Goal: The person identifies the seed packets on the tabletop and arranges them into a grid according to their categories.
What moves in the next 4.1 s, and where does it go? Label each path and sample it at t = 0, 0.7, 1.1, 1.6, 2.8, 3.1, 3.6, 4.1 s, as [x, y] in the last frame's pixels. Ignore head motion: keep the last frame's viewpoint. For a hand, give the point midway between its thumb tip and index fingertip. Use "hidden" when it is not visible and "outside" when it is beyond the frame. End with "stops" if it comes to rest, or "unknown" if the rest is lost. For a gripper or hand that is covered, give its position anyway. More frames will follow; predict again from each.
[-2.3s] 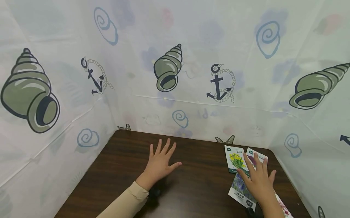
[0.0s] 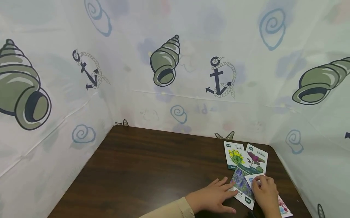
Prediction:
lavender seed packet: [243, 188] [241, 189] [238, 189] [233, 189] [221, 191] [219, 191] [208, 181] [197, 171]
left hand: [232, 200] [229, 208] [226, 206] [222, 202] [211, 202] [208, 202] [200, 192] [190, 182]

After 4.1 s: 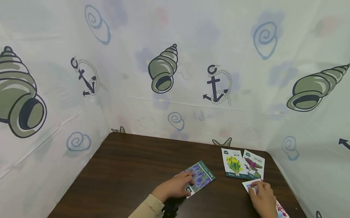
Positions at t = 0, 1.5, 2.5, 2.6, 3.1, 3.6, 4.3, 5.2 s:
lavender seed packet: [195, 179] [176, 162] [169, 157] [168, 157] [163, 155] [160, 154] stops
pink blossom seed packet: [266, 200] [266, 200] [266, 200] [266, 200] [266, 200] [266, 200] [266, 200] [257, 203]
left hand: [188, 191] [174, 172] [167, 166] [167, 165] [163, 164] [161, 162] stops

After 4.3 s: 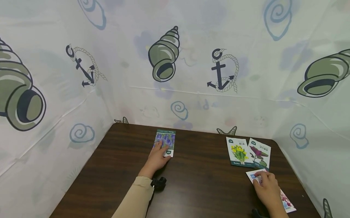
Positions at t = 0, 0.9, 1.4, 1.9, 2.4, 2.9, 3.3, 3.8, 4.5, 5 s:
pink blossom seed packet: [270, 190] [262, 190] [258, 191] [254, 191] [248, 188] [243, 185] [238, 183] [232, 182] [223, 176] [218, 172]
right hand: [250, 177] [250, 179] [247, 180] [243, 182] [237, 181] [232, 179] [227, 179] [222, 178] [213, 177] [208, 174]

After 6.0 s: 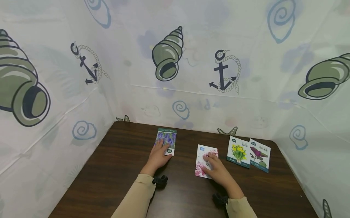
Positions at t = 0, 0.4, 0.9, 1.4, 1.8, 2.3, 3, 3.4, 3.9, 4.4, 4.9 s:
pink blossom seed packet: [207, 161] [202, 157] [196, 151] [194, 147] [192, 145] stops
right hand: [198, 163] [194, 158] [189, 152] [187, 148] [186, 148] [186, 147] [188, 146] [193, 147] [211, 147] [224, 148] [225, 150]

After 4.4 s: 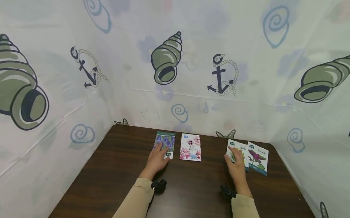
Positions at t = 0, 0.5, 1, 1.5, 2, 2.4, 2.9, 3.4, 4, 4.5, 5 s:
yellow flower seed packet: [237, 155] [237, 155] [233, 155] [229, 157] [225, 157] [225, 159] [223, 162] [220, 169] [212, 174] [205, 181] [191, 185]
right hand: [223, 151] [223, 153] [221, 155] [219, 158] [216, 159] [215, 160] [214, 163] [211, 170] [203, 172] [195, 177] [181, 184]

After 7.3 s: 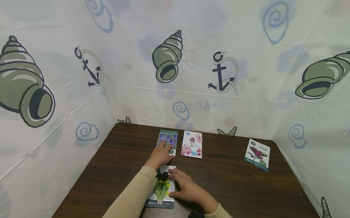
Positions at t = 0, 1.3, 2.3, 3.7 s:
right hand: [163, 186] [180, 168] [208, 156] [243, 151]

